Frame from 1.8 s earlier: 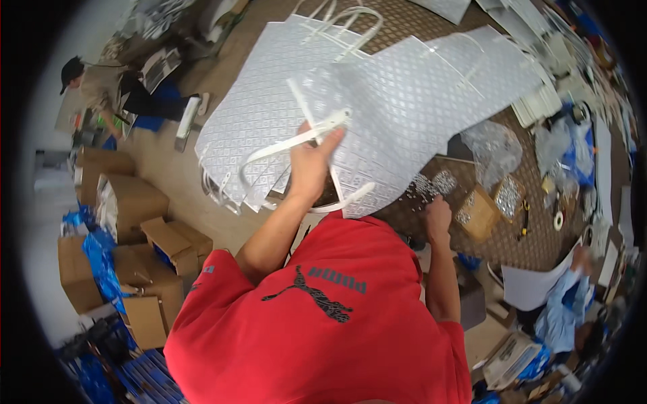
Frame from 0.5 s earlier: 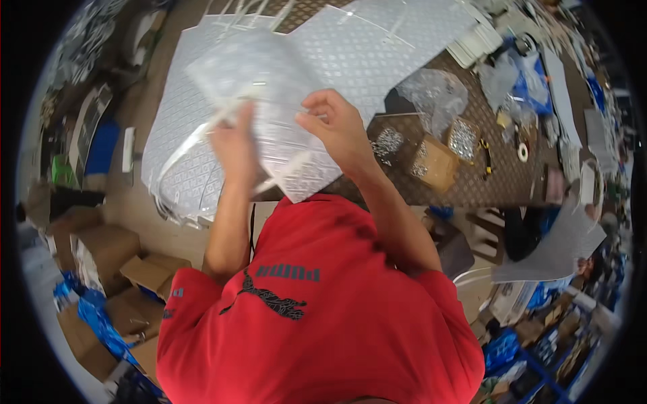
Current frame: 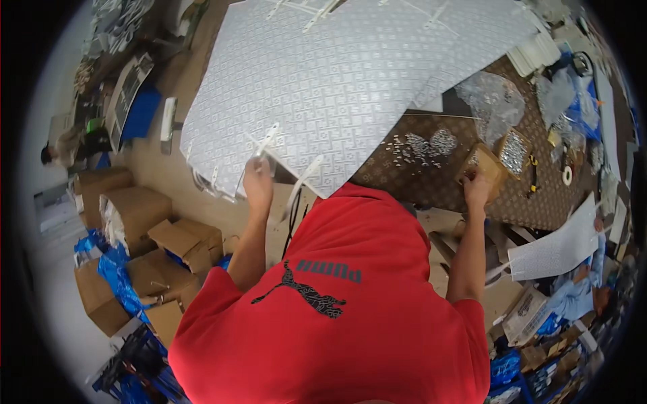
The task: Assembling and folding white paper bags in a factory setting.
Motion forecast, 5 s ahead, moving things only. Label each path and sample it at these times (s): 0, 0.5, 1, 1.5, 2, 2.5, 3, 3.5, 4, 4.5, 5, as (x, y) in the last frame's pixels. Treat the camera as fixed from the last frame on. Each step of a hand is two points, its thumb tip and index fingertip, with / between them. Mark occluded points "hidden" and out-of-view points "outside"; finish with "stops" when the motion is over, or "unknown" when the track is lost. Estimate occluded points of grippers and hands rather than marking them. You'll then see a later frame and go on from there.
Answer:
white patterned bag panel with handles: (323, 86) (327, 82) (366, 64) (364, 64) (383, 74) (377, 81) (378, 74) (380, 73) (379, 76) stops
left hand: (269, 167)/(260, 157) (301, 173)/(323, 161) (323, 123)/(322, 118) (357, 135)/(356, 117) (359, 139)/(355, 127) (313, 121)/(326, 120) (316, 119)/(333, 120) (350, 120)/(361, 111) (358, 125)/(366, 120) (372, 130)/(376, 127) (409, 141)/(415, 123)
right hand: (465, 175)/(469, 174) (476, 169)/(477, 167) (446, 138)/(446, 132) (364, 129)/(365, 125) (373, 136)/(380, 129) (469, 163)/(473, 162) (475, 168)/(478, 166) (408, 136)/(407, 128) (392, 136)/(392, 128) (393, 137)/(396, 130) (427, 143)/(421, 124)

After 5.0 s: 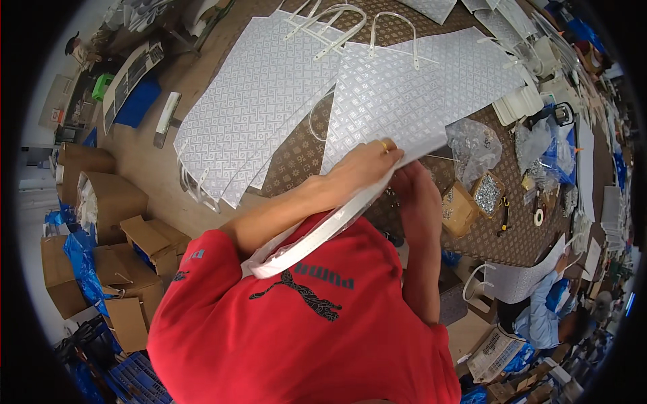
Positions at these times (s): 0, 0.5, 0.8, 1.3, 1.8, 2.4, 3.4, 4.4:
white patterned bag panel with handles: (384, 111) (381, 119) (375, 112) (365, 89) (355, 93) (356, 118) (354, 117) (363, 118)
left hand: (398, 168)/(404, 154) (371, 195)/(384, 185) (345, 154)/(358, 153) (335, 98)/(332, 86) (316, 128)/(319, 119) (325, 172)/(329, 172) (358, 187)/(355, 166) (360, 188)/(362, 168)
right hand: (413, 171)/(409, 155) (404, 164)/(408, 147) (376, 162)/(380, 145) (460, 207)/(461, 204) (405, 191)/(407, 188) (403, 192)/(406, 191) (384, 182)/(387, 176) (379, 180)/(386, 175)

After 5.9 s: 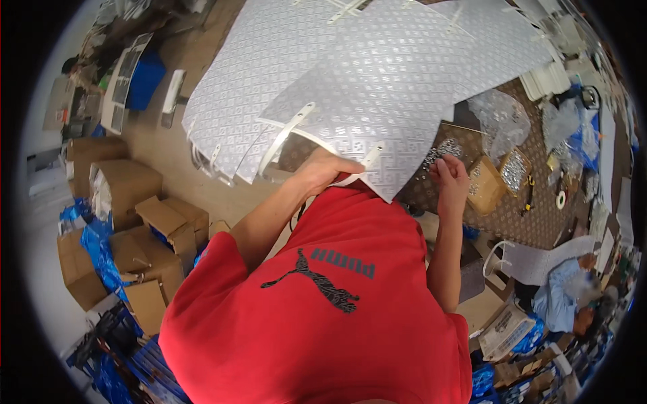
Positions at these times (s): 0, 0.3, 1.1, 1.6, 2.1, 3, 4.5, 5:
white patterned bag panel with handles: (374, 93) (367, 95) (359, 89) (365, 84) (383, 61) (284, 83) (289, 66) (289, 66)
white patterned bag panel with handles: (500, 48) (500, 48) (500, 48) (500, 48) (500, 48) (500, 48) (457, 50) (424, 73)
left hand: (362, 167)/(362, 153) (370, 169)/(371, 147) (380, 168)/(384, 140) (383, 160)/(386, 131) (379, 107)/(405, 87) (210, 161)/(203, 144) (374, 46)/(372, 35) (320, 78)/(318, 64)
right hand: (442, 161)/(443, 161) (387, 169)/(389, 163) (390, 169)/(394, 164) (395, 160)/(399, 157) (400, 144)/(411, 143) (466, 103)/(466, 107) (482, 171)/(478, 168) (444, 150)/(443, 150)

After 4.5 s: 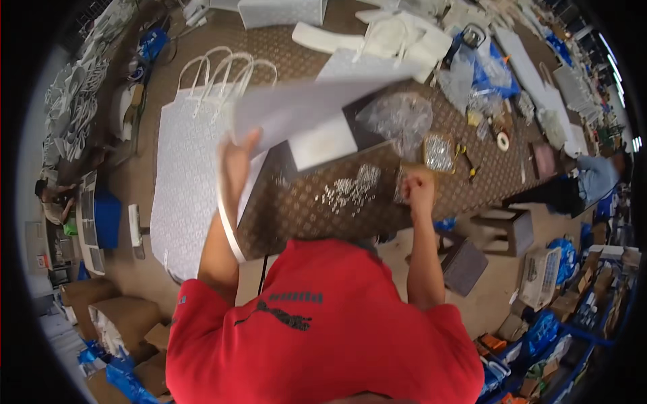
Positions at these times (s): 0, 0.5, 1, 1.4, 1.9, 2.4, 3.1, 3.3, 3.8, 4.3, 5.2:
white patterned bag panel with handles: (308, 101) (278, 150) (314, 144) (288, 148) (283, 156) (285, 160) (320, 156) (311, 159) (302, 150) (302, 162) (296, 157)
left hand: (254, 135)/(251, 126) (222, 188)/(219, 175) (261, 178)/(259, 162) (254, 185)/(257, 170) (285, 186)/(287, 172) (307, 191)/(307, 171) (309, 190)/(306, 181) (275, 178)/(274, 169) (270, 172)/(274, 167) (300, 172)/(304, 167) (319, 178)/(319, 166)
right hand: (408, 174)/(404, 173) (369, 176)/(369, 177) (409, 190)/(411, 188) (411, 184)/(412, 184) (412, 159)/(411, 159) (320, 178)/(319, 173) (344, 174)/(349, 166) (407, 170)/(407, 168) (408, 187)/(407, 186) (335, 176)/(333, 170) (329, 164)/(336, 151)

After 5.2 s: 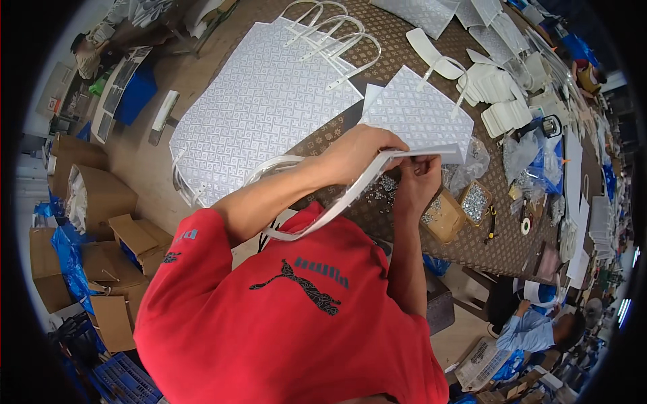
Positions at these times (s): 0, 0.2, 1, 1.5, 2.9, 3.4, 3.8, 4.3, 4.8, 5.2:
white patterned bag panel with handles: (414, 126) (413, 129) (407, 143) (394, 77) (355, 124) (353, 122) (359, 127) (335, 107) (332, 123) (332, 121)
left hand: (397, 159)/(399, 150) (387, 162)/(399, 150) (367, 174)/(380, 175) (348, 65)/(352, 37) (345, 189)/(349, 163) (352, 193)/(354, 169) (332, 179)/(335, 155) (264, 147)/(266, 135) (288, 170)/(289, 149) (299, 175)/(299, 157)
right hand: (402, 154)/(414, 148) (405, 168)/(408, 157) (398, 199)/(393, 183) (392, 217)/(397, 212) (385, 190)/(384, 185) (373, 190)/(380, 183) (393, 198)/(397, 194) (396, 212)/(403, 210) stops

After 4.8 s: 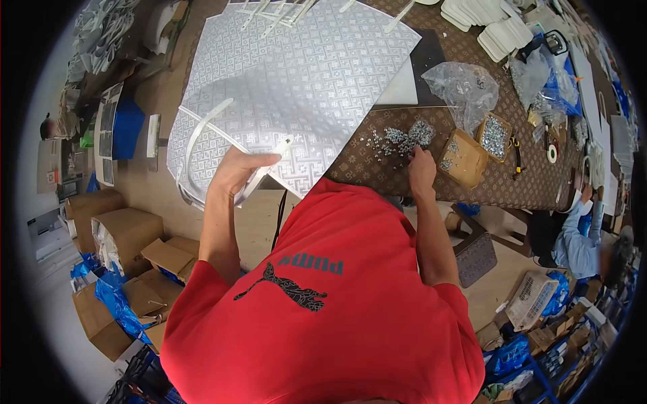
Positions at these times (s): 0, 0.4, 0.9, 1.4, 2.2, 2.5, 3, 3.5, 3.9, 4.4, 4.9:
white patterned bag panel with handles: (308, 91) (307, 90) (314, 87) (317, 95) (327, 92) (336, 87) (354, 83) (305, 62) (337, 76) (363, 71) (374, 69)
left hand: (276, 158)/(273, 133) (289, 158)/(286, 138) (315, 163)/(309, 134) (332, 176)/(330, 140) (340, 171)/(344, 147) (307, 142)/(309, 125) (272, 140)/(275, 112) (258, 116)/(261, 110) (314, 150)/(320, 141) (337, 146)/(342, 134) (332, 147)/(343, 132)
right hand: (414, 155)/(416, 155) (413, 159)/(418, 158) (414, 141)/(408, 139) (349, 167)/(351, 161) (351, 162)/(355, 152) (411, 147)/(414, 142) (399, 128)/(393, 115) (463, 157)/(467, 158) (465, 154)/(468, 153) (365, 145)/(366, 141) (369, 138)/(377, 131)

